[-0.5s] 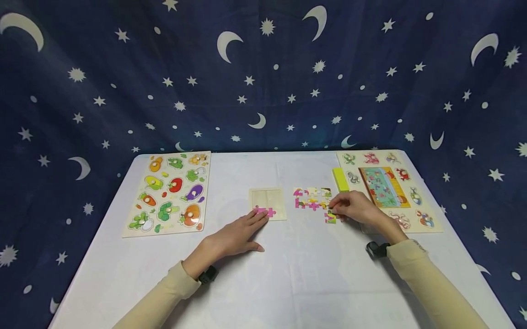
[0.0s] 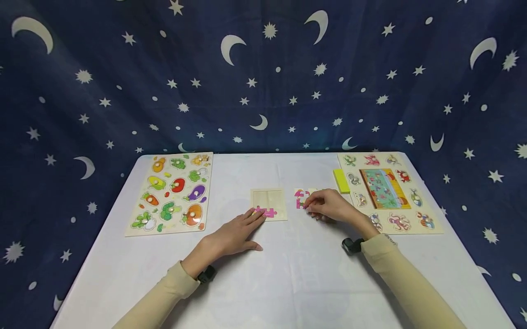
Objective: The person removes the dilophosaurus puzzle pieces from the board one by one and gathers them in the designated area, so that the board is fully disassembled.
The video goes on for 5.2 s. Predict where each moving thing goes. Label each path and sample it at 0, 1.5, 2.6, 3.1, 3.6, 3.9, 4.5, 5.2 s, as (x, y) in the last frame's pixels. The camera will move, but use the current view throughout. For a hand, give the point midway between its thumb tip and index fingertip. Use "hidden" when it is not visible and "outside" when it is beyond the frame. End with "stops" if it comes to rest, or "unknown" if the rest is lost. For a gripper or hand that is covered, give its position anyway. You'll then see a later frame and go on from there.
pink jigsaw piece: (271, 213) (270, 213) (293, 211) (312, 216) (314, 217) (313, 217) hidden hidden
right hand: (309, 209) (273, 212) (301, 207) (319, 212) (322, 212) (311, 210) (280, 208) (262, 209)

